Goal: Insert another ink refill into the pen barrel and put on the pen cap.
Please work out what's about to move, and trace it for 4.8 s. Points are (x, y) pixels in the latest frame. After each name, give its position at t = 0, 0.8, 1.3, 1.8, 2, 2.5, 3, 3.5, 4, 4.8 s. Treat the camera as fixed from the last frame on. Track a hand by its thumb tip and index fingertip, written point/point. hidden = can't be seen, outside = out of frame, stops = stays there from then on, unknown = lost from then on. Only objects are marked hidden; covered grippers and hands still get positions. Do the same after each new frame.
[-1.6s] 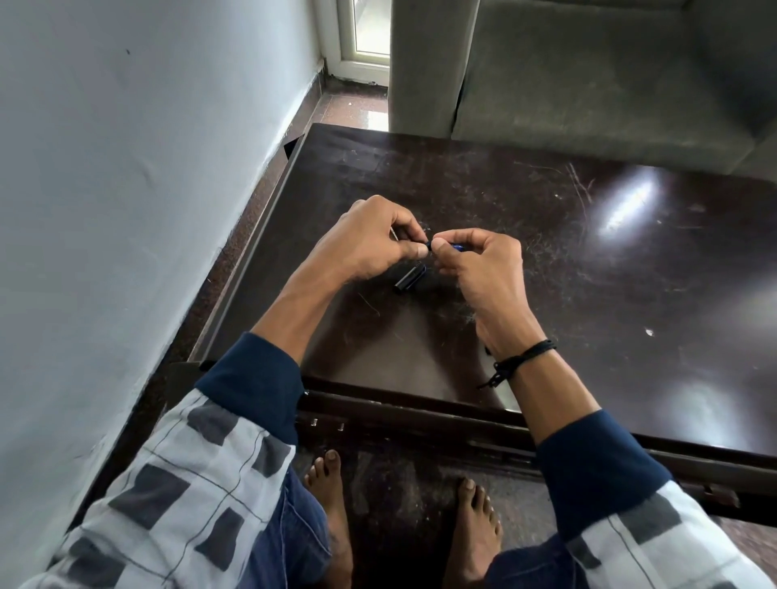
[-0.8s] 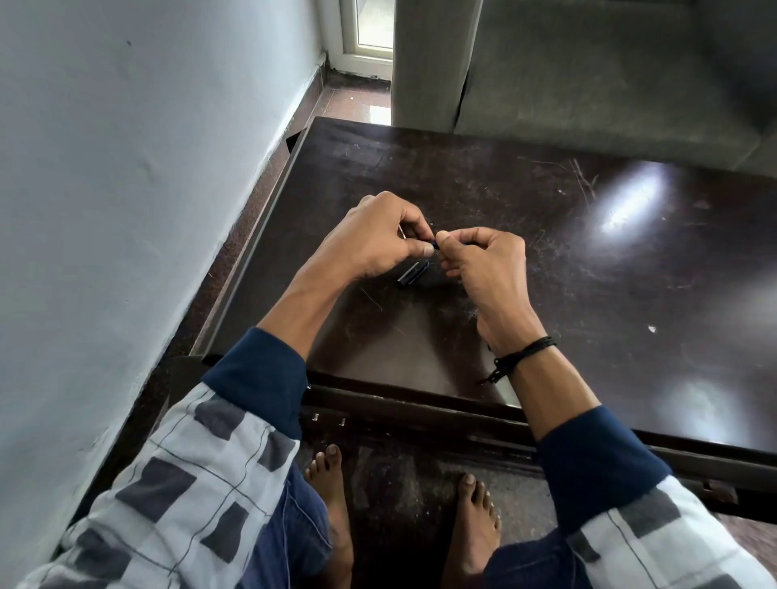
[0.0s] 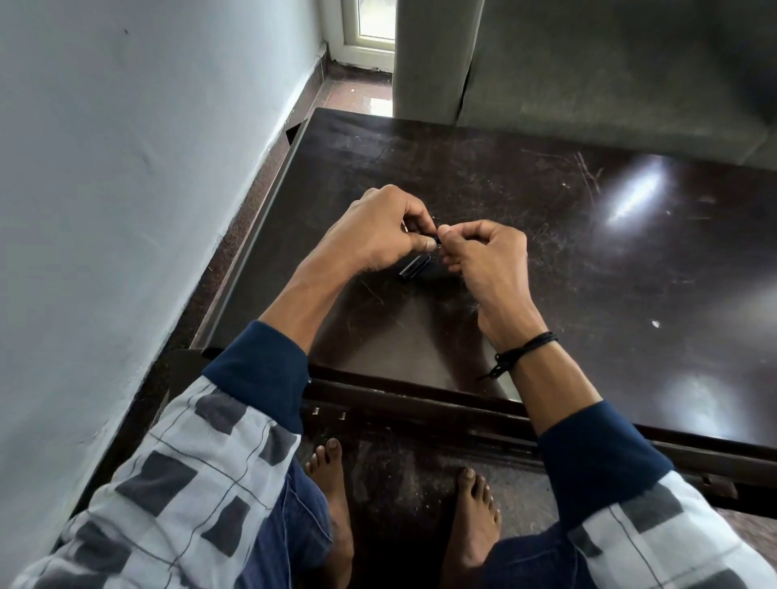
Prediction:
right hand: (443, 227)/(443, 239) (437, 227)/(438, 231) (446, 218)/(445, 249) (448, 217)/(444, 238) (448, 209)/(444, 240) stops

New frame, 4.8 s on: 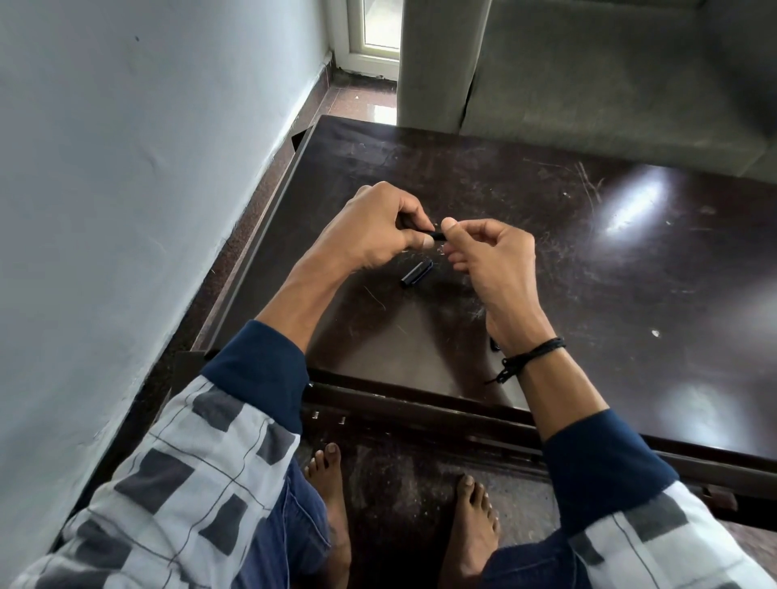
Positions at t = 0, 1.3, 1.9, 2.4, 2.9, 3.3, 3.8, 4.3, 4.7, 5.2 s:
black pen with blue tip: (433, 234) (403, 212) (404, 225) (406, 237) (414, 244) (425, 247) (434, 244) (429, 243) (416, 214) (427, 189)
black pen cap: (418, 273) (418, 273) (443, 259) (460, 245) (451, 248) (447, 247) (454, 245) (450, 243) (456, 226) (464, 193)
left hand: (431, 244)/(432, 232) (402, 223)/(401, 217) (403, 237)/(403, 230) (401, 248)/(405, 237) (409, 253)/(411, 246) (422, 252)/(418, 252) (428, 249)/(423, 249) (422, 248)/(417, 247) (377, 210)/(379, 199) (377, 176)/(382, 170)
right hand: (447, 219)/(447, 236) (446, 247)/(449, 242) (447, 269)/(442, 254) (462, 255)/(458, 242) (452, 253)/(446, 239) (448, 249)/(441, 235) (456, 246)/(447, 234) (452, 248)/(445, 236) (470, 233)/(470, 220) (480, 197)/(473, 188)

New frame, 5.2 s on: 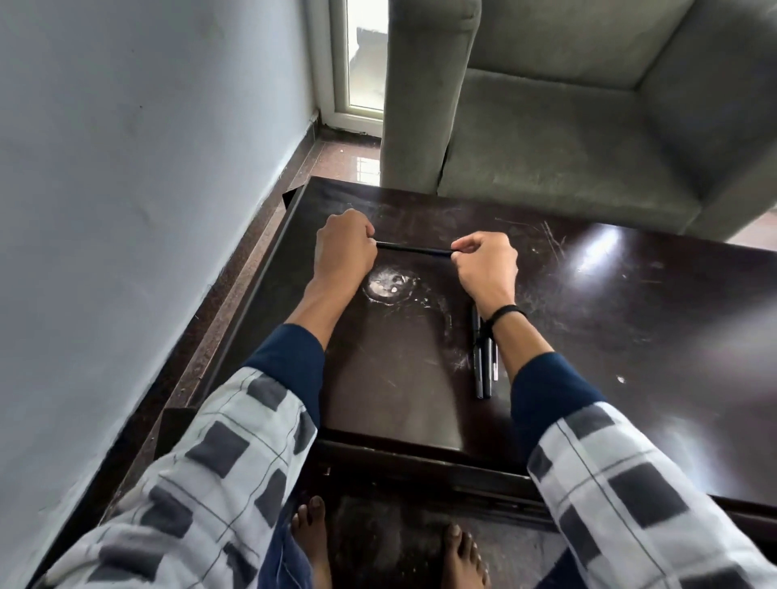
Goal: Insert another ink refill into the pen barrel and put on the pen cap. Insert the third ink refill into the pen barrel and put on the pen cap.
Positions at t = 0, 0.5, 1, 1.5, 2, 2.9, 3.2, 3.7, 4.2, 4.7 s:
black pen with blue tip: (477, 356) (477, 356) (477, 356) (477, 356) (488, 330) (447, 319) (460, 340) (447, 314) (452, 308) (460, 315)
black pen cap: (475, 317) (475, 317) (475, 317) (475, 317) (467, 310) (419, 302) (423, 292) (420, 290) (421, 283) (376, 269)
left hand: (364, 235)/(369, 230) (357, 240)/(365, 243) (359, 220)/(359, 209) (403, 289)/(405, 283) (416, 280)/(416, 276) (420, 288)/(418, 277) (418, 295)/(431, 280) (423, 300)/(428, 282) (423, 294)/(431, 275) (388, 278)/(384, 254)
right hand: (458, 255)/(451, 247) (456, 257)/(446, 250) (459, 264)/(456, 264) (477, 347)/(490, 348) (465, 342)/(471, 341) (432, 331)/(437, 315) (433, 313)/(434, 308) (429, 309)/(414, 317) (429, 301)/(409, 309) (432, 310)/(421, 320)

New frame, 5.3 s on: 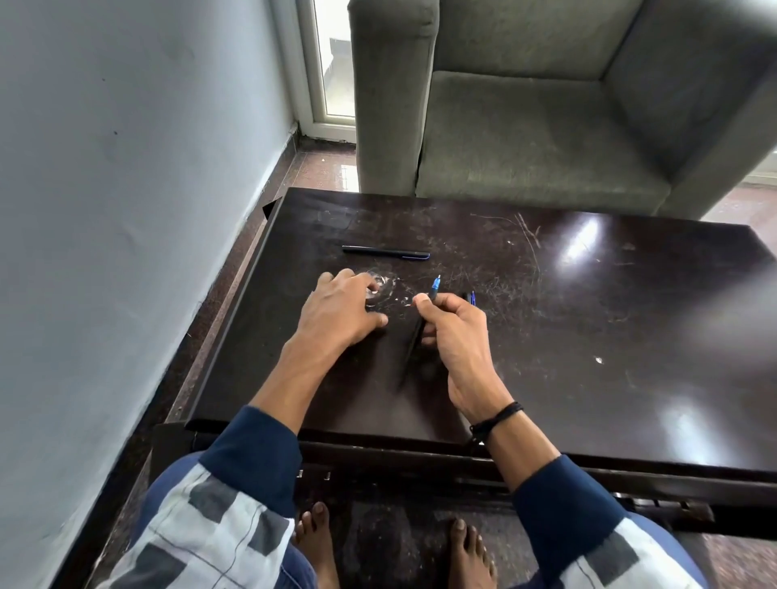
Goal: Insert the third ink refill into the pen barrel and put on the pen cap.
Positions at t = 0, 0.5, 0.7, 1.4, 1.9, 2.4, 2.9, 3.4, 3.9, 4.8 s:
black pen with blue tip: (420, 328) (409, 301) (396, 287) (380, 274) stops
black pen cap: (358, 296) (363, 317) (365, 326) stops
left hand: (387, 314)/(376, 283) (403, 311)/(406, 306) (386, 289)/(381, 267) (390, 273)/(391, 271) (391, 269)/(391, 272) (395, 276)/(395, 277) stops

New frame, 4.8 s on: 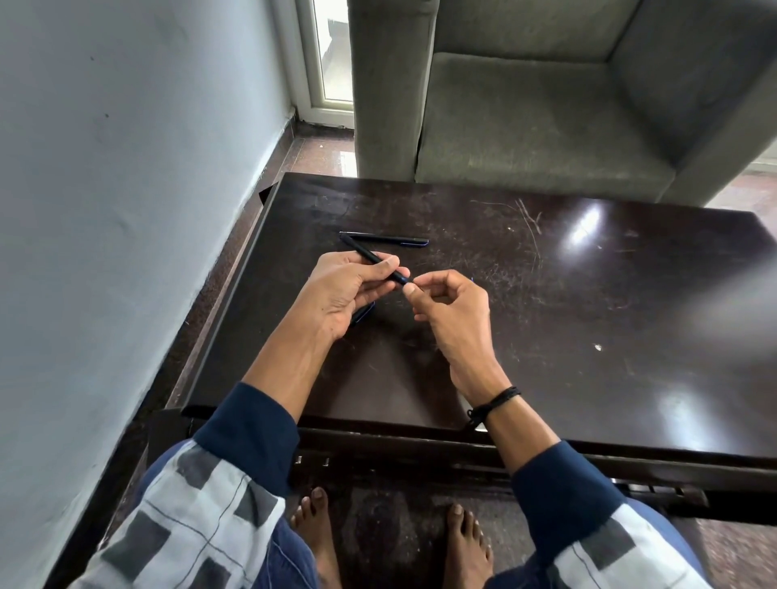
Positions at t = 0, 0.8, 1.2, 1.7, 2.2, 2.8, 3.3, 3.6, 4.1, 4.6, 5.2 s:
right hand: (410, 284)/(415, 285) (421, 280)/(415, 285) (418, 272)/(418, 280) (407, 286)/(416, 282) (411, 288)/(417, 285) (411, 284)/(419, 284) (414, 286)/(418, 286) (419, 270)/(420, 281) (417, 274)/(417, 282) (419, 272)/(416, 284) (411, 277)/(409, 290)

